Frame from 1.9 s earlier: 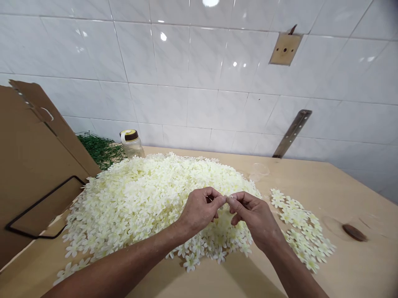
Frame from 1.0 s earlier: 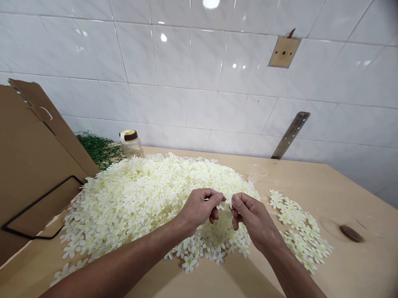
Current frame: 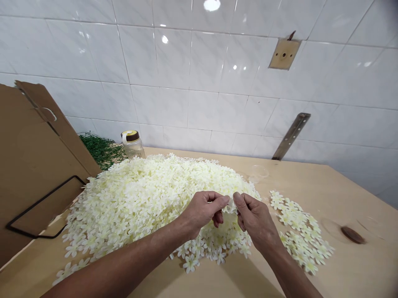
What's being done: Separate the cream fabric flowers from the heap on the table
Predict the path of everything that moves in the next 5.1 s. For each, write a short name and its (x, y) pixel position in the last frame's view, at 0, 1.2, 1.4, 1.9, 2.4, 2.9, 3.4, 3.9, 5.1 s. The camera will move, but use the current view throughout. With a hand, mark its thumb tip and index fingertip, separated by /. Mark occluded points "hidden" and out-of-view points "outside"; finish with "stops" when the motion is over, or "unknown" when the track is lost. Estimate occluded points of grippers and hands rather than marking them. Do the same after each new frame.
small stack of cream fabric flowers: (229, 205) (216, 206) (217, 209) (217, 213) (207, 196) (212, 201) (215, 202) (216, 200) (220, 195)
left hand: (231, 198)/(227, 209) (225, 189)/(221, 201) (230, 193)/(223, 205) (232, 201)/(222, 207) (218, 184)/(211, 186) (223, 188)/(215, 197) (222, 189)/(214, 199) (224, 192)/(218, 198) (223, 190)/(219, 195)
right hand: (234, 196)/(242, 215) (235, 195)/(239, 213) (234, 196)/(239, 215) (231, 201)/(233, 219) (229, 205)/(233, 219) (233, 198)/(240, 219) (244, 178)/(243, 186) (252, 179)/(256, 181) (223, 193)/(219, 197)

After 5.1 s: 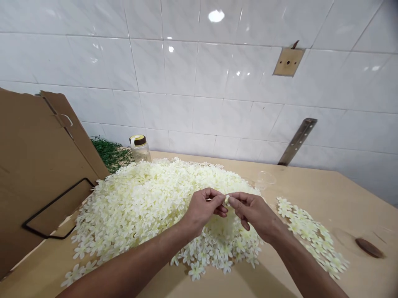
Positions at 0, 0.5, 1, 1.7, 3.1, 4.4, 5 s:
small stack of cream fabric flowers: (226, 200) (230, 206) (229, 203) (230, 201) (230, 203) (229, 204) (234, 207)
left hand: (229, 196)/(225, 200) (232, 198)/(228, 207) (223, 190)/(227, 203) (233, 199)/(228, 210) (232, 200)/(232, 208) (229, 197)/(228, 208) (232, 201)/(232, 209)
right hand: (229, 198)/(225, 202) (234, 206)/(236, 218) (235, 200)/(236, 217) (235, 202)/(231, 200) (233, 205)/(228, 204) (234, 206)/(232, 209) (238, 200)/(237, 212)

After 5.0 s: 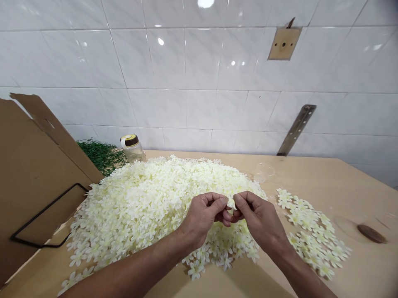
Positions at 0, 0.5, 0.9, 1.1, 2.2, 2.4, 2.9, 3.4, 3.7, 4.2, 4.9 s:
small stack of cream fabric flowers: (231, 204) (229, 204) (231, 205) (231, 205) (227, 203) (232, 209) (231, 203) (233, 207) (230, 203) (229, 201) (224, 196)
left hand: (229, 198)/(229, 206) (229, 198)/(230, 208) (231, 198)/(230, 211) (232, 199)/(230, 205) (227, 198)/(229, 206) (231, 201)/(231, 208) (231, 199)/(231, 209) (233, 201)/(233, 209) (231, 200)/(230, 207) (227, 198)/(227, 206) (222, 192)/(221, 200)
right hand: (235, 196)/(235, 208) (231, 201)/(231, 206) (234, 197)/(235, 211) (233, 196)/(232, 206) (232, 201)/(229, 205) (236, 200)/(234, 207) (235, 197)/(233, 208) (237, 200)/(236, 208) (235, 198)/(232, 205) (234, 198)/(232, 205) (241, 196)/(237, 191)

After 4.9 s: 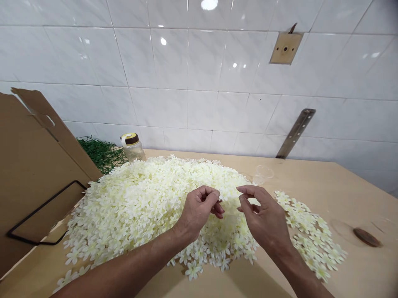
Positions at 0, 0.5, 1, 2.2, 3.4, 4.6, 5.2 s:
small stack of cream fabric flowers: (223, 197) (227, 200) (229, 199) (220, 206) (229, 205) (231, 211) (223, 204)
left hand: (221, 193)/(221, 201) (227, 198)/(227, 206) (226, 196)/(225, 204) (217, 205)/(224, 201) (230, 203)/(225, 209) (232, 199)/(224, 211) (223, 192)/(222, 200)
right hand: (241, 197)/(237, 192) (232, 202)/(230, 205) (237, 195)/(234, 210) (236, 202)/(235, 196) (229, 206)/(230, 204) (231, 201)/(238, 220) (233, 201)/(240, 218)

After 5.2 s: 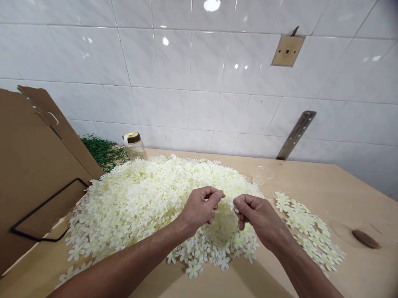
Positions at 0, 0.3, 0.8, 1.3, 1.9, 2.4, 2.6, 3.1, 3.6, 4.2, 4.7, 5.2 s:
small stack of cream fabric flowers: (224, 203) (230, 205) (229, 207) (231, 207) (227, 202) (230, 205) (227, 206) (228, 203) (227, 205) (228, 204) (228, 205) (229, 208)
left hand: (224, 192)/(223, 200) (228, 193)/(227, 207) (224, 194)/(216, 195) (232, 203)/(225, 208) (216, 192)/(218, 187) (235, 203)/(226, 195) (231, 201)/(225, 196) (229, 198)/(225, 204) (228, 197)/(225, 204) (228, 198)/(224, 207) (230, 197)/(227, 210) (231, 197)/(225, 206)
right hand: (234, 200)/(240, 217) (235, 197)/(241, 217) (232, 199)/(239, 219) (232, 199)/(236, 217) (233, 198)/(235, 210) (232, 199)/(224, 215) (230, 202)/(227, 216) (229, 202)/(231, 215) (228, 204)/(230, 215) (227, 204)/(228, 214) (231, 201)/(234, 217) (231, 200)/(232, 217)

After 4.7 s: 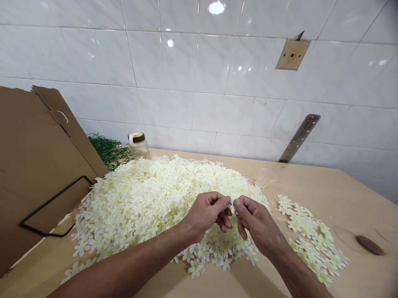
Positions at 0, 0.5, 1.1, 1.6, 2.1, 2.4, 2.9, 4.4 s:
small stack of cream fabric flowers: (232, 206) (232, 209) (232, 203) (233, 202) (232, 201) (232, 204) (231, 202) (225, 200)
left hand: (233, 198)/(230, 211) (235, 198)/(228, 207) (223, 186)/(219, 194) (224, 186)/(221, 195) (231, 198)/(228, 204) (231, 200)/(226, 208) (232, 198)/(226, 207) (224, 187)/(219, 197)
right hand: (235, 202)/(237, 218) (234, 201)/(235, 219) (233, 204)/(234, 212) (238, 199)/(237, 214) (236, 199)/(231, 207) (233, 202)/(232, 209) (232, 203)/(231, 208) (232, 204)/(227, 204)

